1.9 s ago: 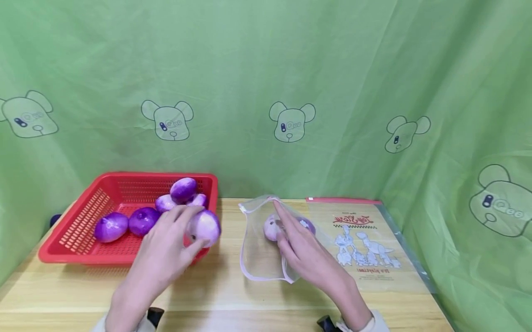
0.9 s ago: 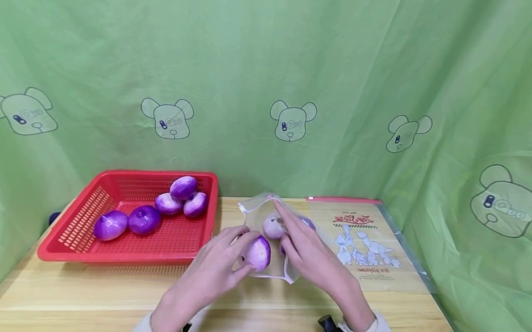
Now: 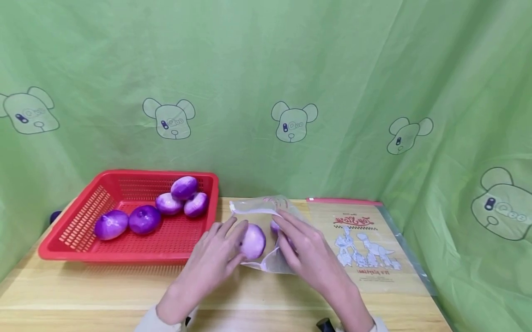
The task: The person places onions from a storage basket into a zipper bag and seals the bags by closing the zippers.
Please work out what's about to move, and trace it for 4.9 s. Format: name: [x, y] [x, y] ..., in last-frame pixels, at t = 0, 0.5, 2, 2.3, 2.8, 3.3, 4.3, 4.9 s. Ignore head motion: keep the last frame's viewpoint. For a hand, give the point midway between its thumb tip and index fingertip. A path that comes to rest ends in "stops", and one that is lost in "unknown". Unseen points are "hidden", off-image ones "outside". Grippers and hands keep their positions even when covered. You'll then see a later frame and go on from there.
pale purple onion: [251, 242] [264, 244] stops
purple onion: [111, 225] [111, 225] [117, 223] [116, 223] [116, 239] [121, 232] [127, 220] [152, 204]
left hand: [259, 237] [251, 234] [151, 208] [141, 215] [138, 234] [144, 224] [151, 212] [174, 199]

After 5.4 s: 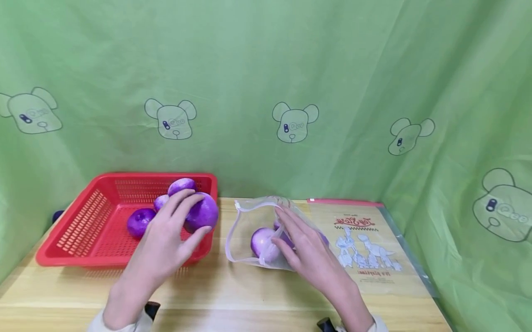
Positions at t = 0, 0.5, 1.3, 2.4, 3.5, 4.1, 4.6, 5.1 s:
pale purple onion: [266, 244] [266, 244] [266, 244] [266, 244] [272, 233] [296, 228] [287, 236] [285, 238]
purple onion: [200, 212] [229, 228] [253, 230] [265, 219] [278, 205] [303, 202] [292, 212] [290, 213]
clear bag with white zipper: [271, 234] [271, 234] [269, 237] [270, 238] [287, 221] [305, 216] [294, 223] [292, 225]
left hand: [221, 212] [250, 229] [262, 240] [254, 238] [250, 232] [218, 219] [167, 210] [169, 221]
right hand: [287, 222] [287, 222] [280, 228] [286, 224] [326, 205] [347, 196] [327, 202] [320, 206]

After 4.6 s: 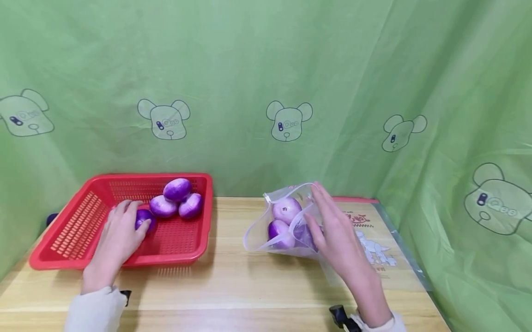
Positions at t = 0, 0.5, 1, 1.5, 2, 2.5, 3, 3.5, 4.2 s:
pale purple onion: [281, 234] [279, 236] [280, 236] [280, 234] [278, 234] [277, 235] [272, 237] [277, 245] [286, 257]
purple onion: [287, 210] [285, 212] [286, 212] [286, 210] [284, 210] [284, 210] [279, 213] [263, 219] [252, 233]
dark purple onion: [141, 222] [142, 224] [144, 233] [145, 225] [154, 215] [180, 210] [236, 228] [255, 240] [257, 265]
clear bag with white zipper: [289, 221] [287, 224] [288, 223] [287, 222] [285, 223] [284, 225] [278, 227] [266, 236] [264, 252]
left hand: [162, 211] [165, 221] [164, 226] [166, 220] [173, 210] [196, 208] [249, 232] [265, 240] [243, 226]
right hand: [321, 200] [314, 204] [315, 203] [314, 204] [310, 205] [306, 207] [298, 211] [285, 221] [304, 218]

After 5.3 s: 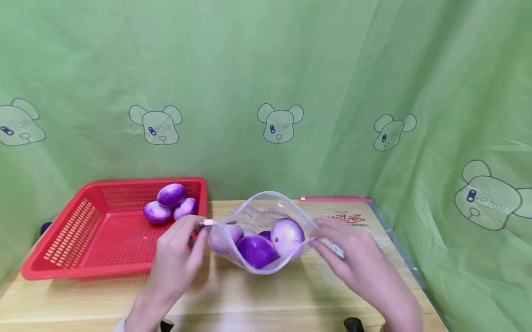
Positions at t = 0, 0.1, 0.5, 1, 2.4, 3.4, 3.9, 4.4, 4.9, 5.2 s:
pale purple onion: [288, 237] [292, 235] [293, 244] [296, 237] hidden hidden [287, 245] [283, 226] stops
purple onion: [224, 238] [224, 242] [226, 273] [222, 274] [222, 274] [222, 265] [222, 263] [221, 247] stops
dark purple onion: [257, 252] [254, 239] [255, 253] hidden [249, 257] [250, 250] [249, 249] [246, 234] stops
clear bag with white zipper: [260, 235] [258, 238] [256, 253] [256, 250] [251, 256] [252, 251] [251, 250] [247, 236] stops
left hand: [220, 225] [210, 220] [214, 218] [218, 219] [213, 220] [214, 222] [211, 220] [206, 216] stops
right hand: [322, 240] [328, 224] [326, 200] [236, 219] [248, 212] [246, 214] [263, 209] [284, 203] [299, 203] [309, 202]

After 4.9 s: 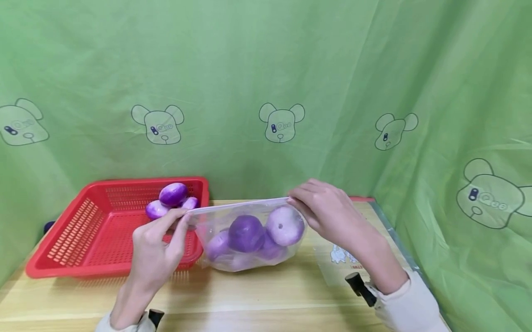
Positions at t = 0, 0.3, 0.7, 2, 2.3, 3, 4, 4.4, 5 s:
pale purple onion: [285, 226] [285, 227] [286, 227] [284, 258] [280, 253] stops
purple onion: [222, 246] [222, 247] [222, 247] [232, 241] stops
dark purple onion: [247, 234] [247, 234] [248, 235] [253, 257] stops
clear bag with white zipper: [249, 235] [249, 235] [250, 235] [259, 227] [255, 228] stops
printed bag with red zipper: [355, 240] [355, 240] [355, 240] [355, 240] [355, 240] [355, 243] [283, 264] [272, 267] [283, 265]
left hand: [205, 214] [204, 214] [202, 212] [240, 199] [247, 223] [260, 240] [241, 228] [249, 245] [271, 254]
right hand: [301, 202] [311, 201] [322, 199] [312, 179] [316, 191] [335, 234] [289, 273] [284, 271] [268, 233]

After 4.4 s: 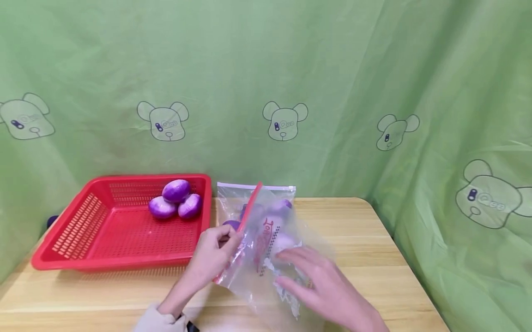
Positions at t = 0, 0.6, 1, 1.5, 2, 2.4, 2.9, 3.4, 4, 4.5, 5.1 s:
printed bag with red zipper: [277, 261] [288, 258] [294, 253] [280, 238] [276, 220] [281, 226] [286, 234] [290, 239] [292, 230] stops
left hand: [252, 241] [274, 250] [281, 237] [255, 229] [258, 226] [255, 232] [263, 237] [263, 235] [255, 224] [221, 206] [207, 196]
right hand: [287, 267] [271, 229] [278, 229] [294, 222] [317, 211] [318, 208] [311, 230] [318, 223] [322, 215] stops

